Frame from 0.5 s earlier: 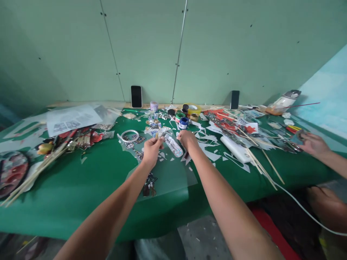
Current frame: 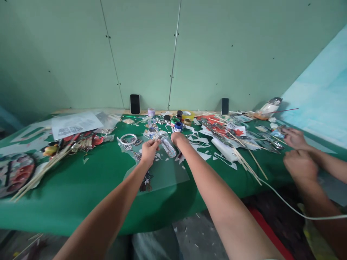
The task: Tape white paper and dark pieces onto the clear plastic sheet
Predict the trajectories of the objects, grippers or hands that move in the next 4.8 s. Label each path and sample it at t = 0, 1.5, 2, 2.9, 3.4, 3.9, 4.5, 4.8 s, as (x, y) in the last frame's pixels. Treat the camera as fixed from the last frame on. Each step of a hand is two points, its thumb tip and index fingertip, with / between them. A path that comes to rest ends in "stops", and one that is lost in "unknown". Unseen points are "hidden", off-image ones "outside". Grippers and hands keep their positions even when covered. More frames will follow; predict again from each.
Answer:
small patterned plastic cutout: (157, 136) (163, 139) (164, 139) (162, 140) (161, 138) (159, 137) (163, 139) (161, 139)
oblong clear plastic packet: (169, 148) (169, 148) (169, 148) (169, 148) (169, 148) (179, 150) stops
thin pale strip: hidden (204, 139) (205, 142) (178, 141) (169, 143) (180, 140) (169, 142) hidden
left hand: (160, 140)/(158, 146) (168, 143)/(162, 150) (168, 143)/(163, 149) (169, 143)/(161, 150) (164, 139)/(160, 148) (161, 137)/(162, 144) (166, 143)/(163, 149) (164, 141)/(162, 149)
right hand: (171, 141)/(171, 141) (211, 136)/(209, 138) (209, 136)/(207, 141) (176, 141)/(177, 141) (170, 144)/(170, 144) (181, 142)/(178, 142) (169, 142)/(169, 142) (189, 145)/(185, 142)

